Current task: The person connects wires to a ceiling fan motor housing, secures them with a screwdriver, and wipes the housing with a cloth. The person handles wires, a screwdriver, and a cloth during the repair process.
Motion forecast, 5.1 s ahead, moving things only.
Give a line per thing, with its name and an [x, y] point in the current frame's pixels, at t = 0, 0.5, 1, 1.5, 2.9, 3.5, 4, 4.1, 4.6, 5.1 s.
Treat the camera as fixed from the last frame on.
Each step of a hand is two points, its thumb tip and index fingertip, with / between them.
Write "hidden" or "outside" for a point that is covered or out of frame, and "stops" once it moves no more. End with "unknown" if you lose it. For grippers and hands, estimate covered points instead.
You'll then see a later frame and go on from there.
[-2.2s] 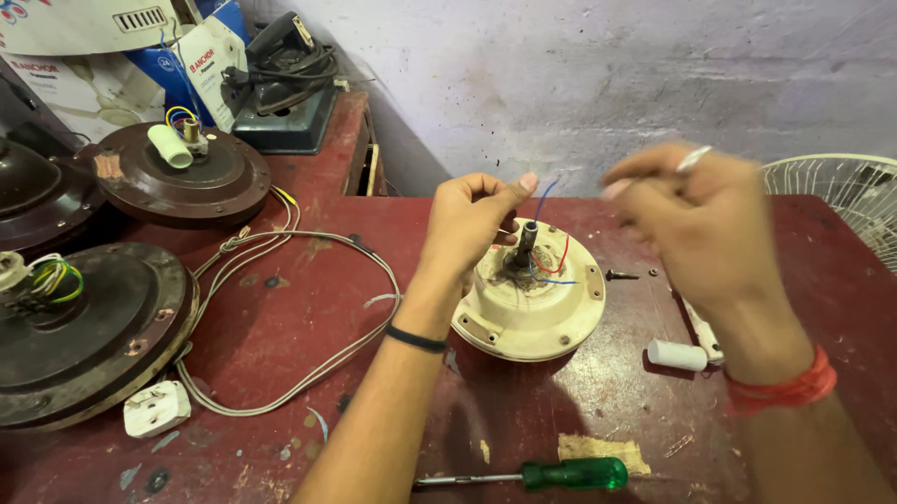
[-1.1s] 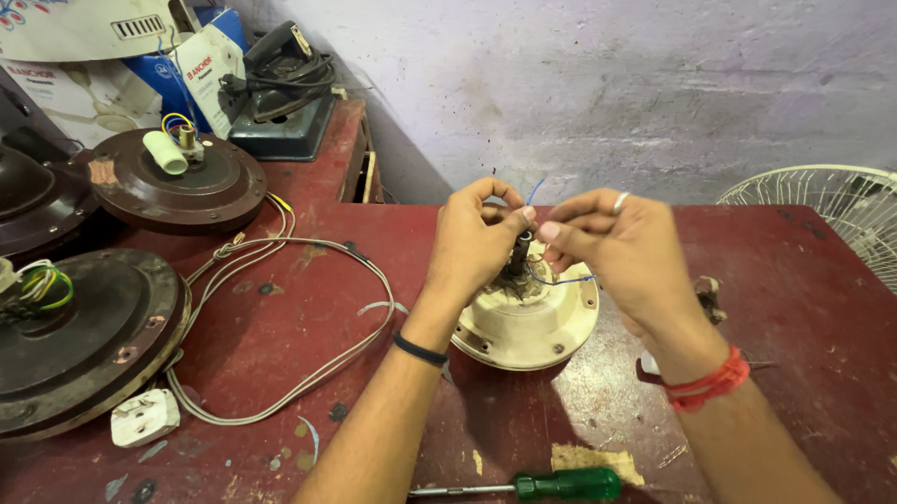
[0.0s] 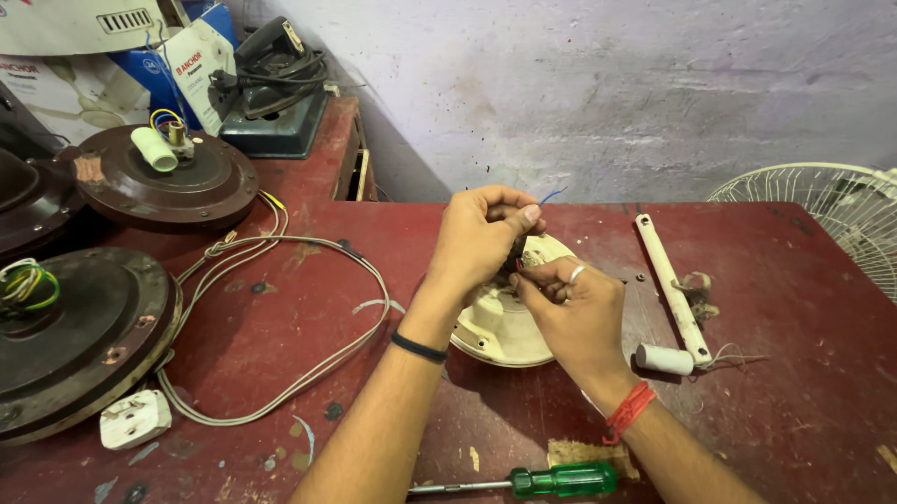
blue and red motor wires: [540, 209] [537, 205] [537, 201] [536, 202] [517, 202] [517, 197] [516, 197] [515, 196] [518, 198] [508, 197]
left hand: [536, 210]/[538, 210] [534, 209]/[536, 210] [531, 204]/[532, 207] [534, 205]/[534, 207] [520, 199]/[515, 203] [518, 195]/[516, 200] [513, 194]/[514, 196] [512, 191]/[515, 193] [518, 191]/[522, 194] [515, 205]/[511, 213]
right hand: [520, 278]/[523, 273] [522, 266]/[527, 273] [520, 276]/[511, 261] [517, 277]/[529, 274] [557, 284]/[553, 264] [551, 261]/[549, 244] [533, 272]/[528, 262] [532, 269]/[529, 257] [520, 271]/[525, 258] [527, 277]/[528, 262]

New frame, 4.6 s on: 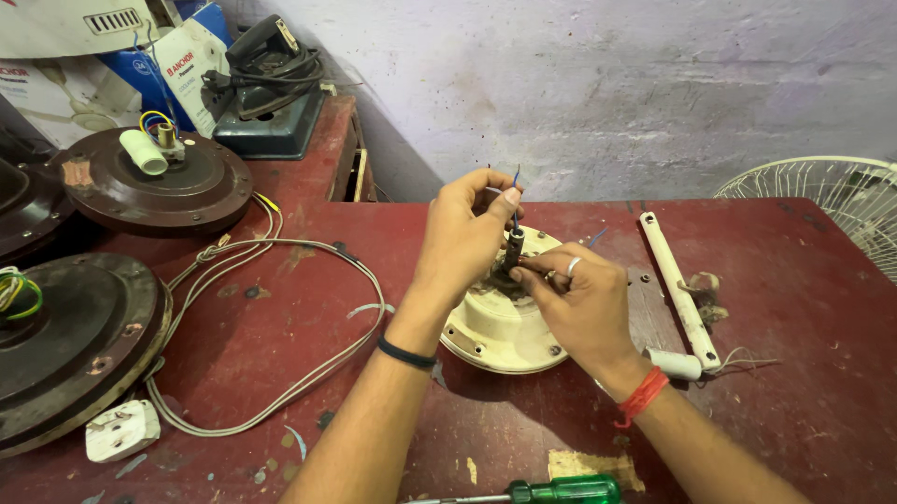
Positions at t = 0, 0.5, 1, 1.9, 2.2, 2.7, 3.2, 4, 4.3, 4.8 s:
left hand: [514, 192]/[518, 195] [510, 207]/[506, 215] [497, 219]/[506, 208] [508, 216]/[507, 221] [517, 231]/[514, 219] [517, 217]/[517, 218] [516, 204]/[513, 208] [521, 216]/[516, 221] [513, 211]/[513, 215] [522, 211]/[514, 218]
right hand: [517, 275]/[522, 262] [523, 281]/[525, 265] [519, 273]/[529, 271] [524, 271]/[530, 259] [524, 268]/[530, 259] [532, 271]/[529, 259] [537, 272]/[537, 254] [527, 267]/[528, 253] [525, 277]/[528, 267] [507, 282]/[530, 226]

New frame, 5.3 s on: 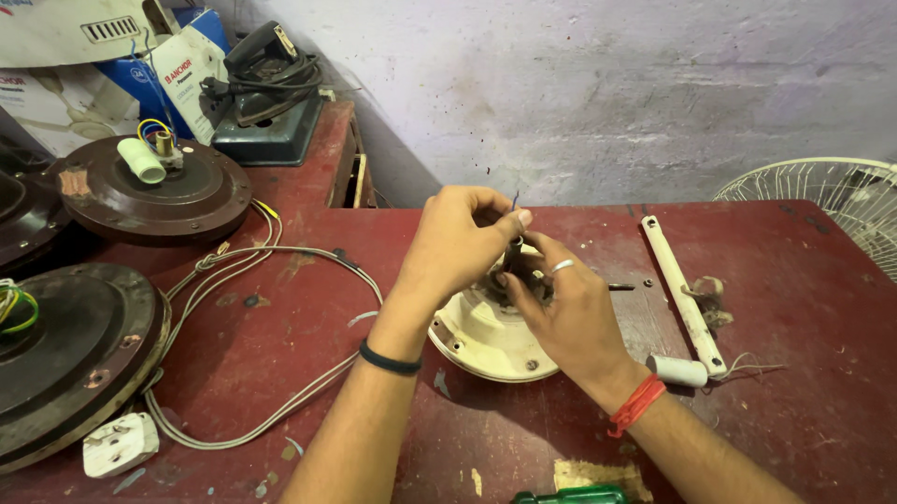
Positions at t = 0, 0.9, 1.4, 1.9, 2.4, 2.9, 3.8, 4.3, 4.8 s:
blue and red motor wires: [514, 210] [511, 217] [517, 220] [527, 222] [518, 219] [519, 223] [527, 232] [536, 213] [530, 219]
left hand: [522, 213]/[512, 221] [523, 218]/[525, 231] [526, 218]/[530, 222] [508, 274]/[533, 237] [503, 276]/[522, 234] [497, 278]/[524, 240] [522, 265]/[528, 247] [502, 302]/[510, 278] [497, 297]/[501, 294]
right hand: [506, 277]/[525, 233] [516, 287]/[514, 265] [513, 280]/[515, 266] [523, 233]/[525, 230] [525, 228]/[523, 228] [531, 208]/[534, 217] [544, 237]/[528, 205] [533, 211]/[531, 222] [555, 184]/[545, 188]

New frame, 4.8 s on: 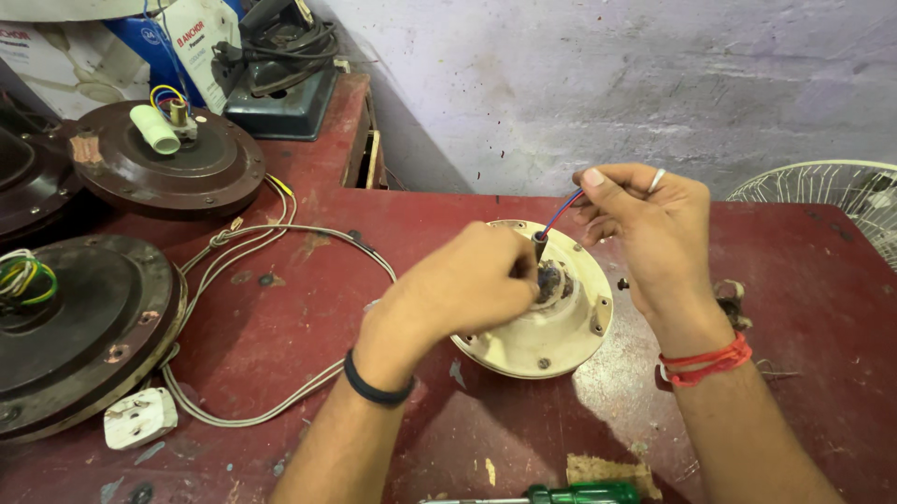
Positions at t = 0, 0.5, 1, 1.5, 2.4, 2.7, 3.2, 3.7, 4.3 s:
blue and red motor wires: [562, 210] [564, 213] [562, 213] [564, 214] [566, 214] [563, 211] [564, 210] [565, 216] [535, 189]
left hand: [522, 288]/[526, 285] [515, 256]/[517, 255] [525, 231]/[519, 235] [533, 242]/[538, 234] [522, 276]/[521, 270] [523, 273]/[519, 267] [524, 272]/[515, 271] [543, 244]/[553, 228] [541, 199]/[536, 213]
right hand: [592, 175]/[580, 178] [622, 170]/[628, 161] [539, 267]/[534, 262] [546, 267]/[547, 300] [532, 299]/[534, 317] [529, 296]/[537, 314] [540, 289]/[547, 307] [538, 281]/[551, 290] [538, 276]/[544, 274]

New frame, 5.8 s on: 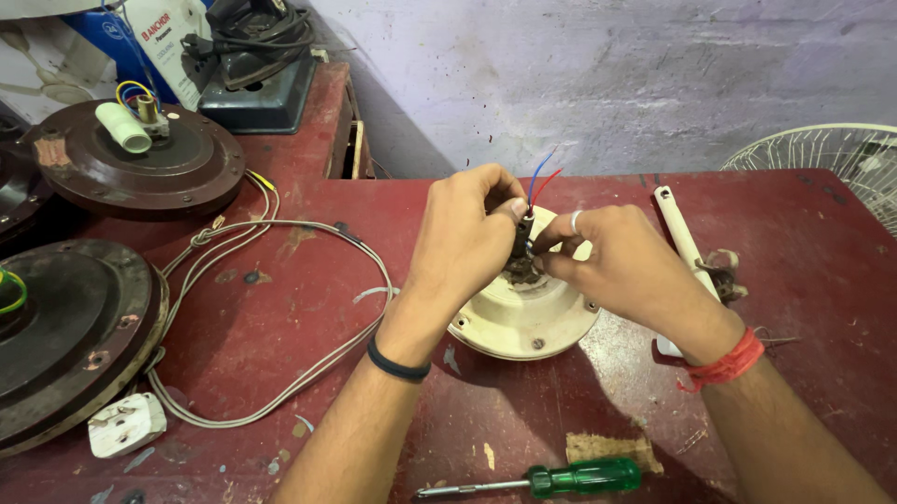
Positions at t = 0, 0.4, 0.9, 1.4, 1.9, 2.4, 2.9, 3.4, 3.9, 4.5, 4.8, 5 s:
left hand: [517, 200]/[516, 198] [510, 187]/[509, 194] [512, 183]/[511, 185] [529, 194]/[524, 198] [523, 176]/[510, 189] [533, 194]/[527, 184] [525, 194]/[517, 196] [518, 183]/[511, 192] [518, 181]/[511, 188] [520, 181]/[509, 188] [521, 181]/[511, 183] [514, 174]/[512, 181]
right hand: [550, 264]/[537, 245] [540, 259]/[535, 232] [535, 261]/[520, 232] [534, 253]/[525, 227] [527, 256]/[528, 233] [536, 249]/[522, 230] [538, 244]/[525, 225] [536, 247]/[522, 229] [538, 247]/[522, 229] [533, 244]/[525, 231] [532, 242]/[523, 229] [528, 252]/[523, 231]

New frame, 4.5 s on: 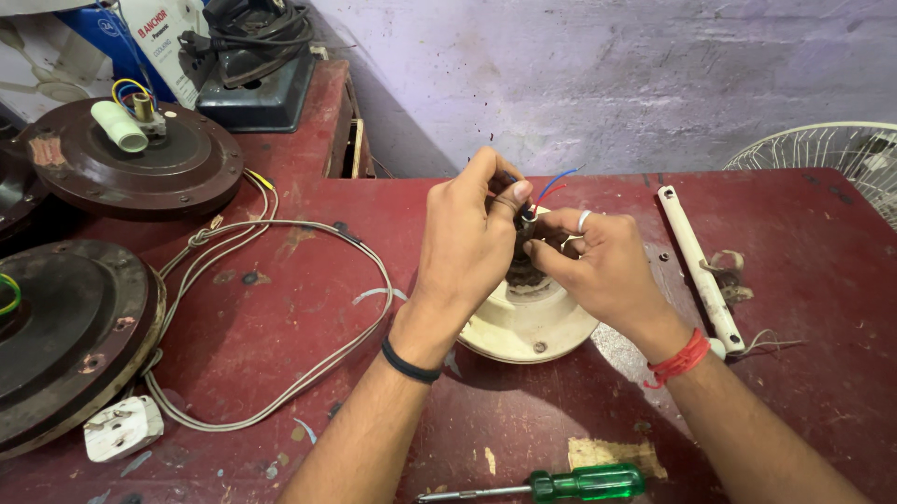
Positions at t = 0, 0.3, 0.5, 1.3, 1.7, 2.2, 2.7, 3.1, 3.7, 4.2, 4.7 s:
left hand: [522, 181]/[511, 187] [523, 181]/[512, 182] [516, 174]/[513, 180] [505, 140]/[534, 141] [455, 131]/[509, 134] [418, 175]/[433, 176] [442, 207]/[450, 192] [437, 219]/[444, 206] [439, 221]/[447, 210] [436, 226]/[442, 214] [476, 333]/[449, 292]
right hand: [534, 245]/[526, 231] [534, 242]/[524, 229] [530, 252]/[525, 231] [525, 226]/[517, 211] [577, 179]/[572, 171] [627, 176]/[627, 225] [609, 210]/[605, 232] [609, 215]/[602, 233] [613, 209]/[607, 229] [632, 229]/[625, 238] outside/[582, 467]

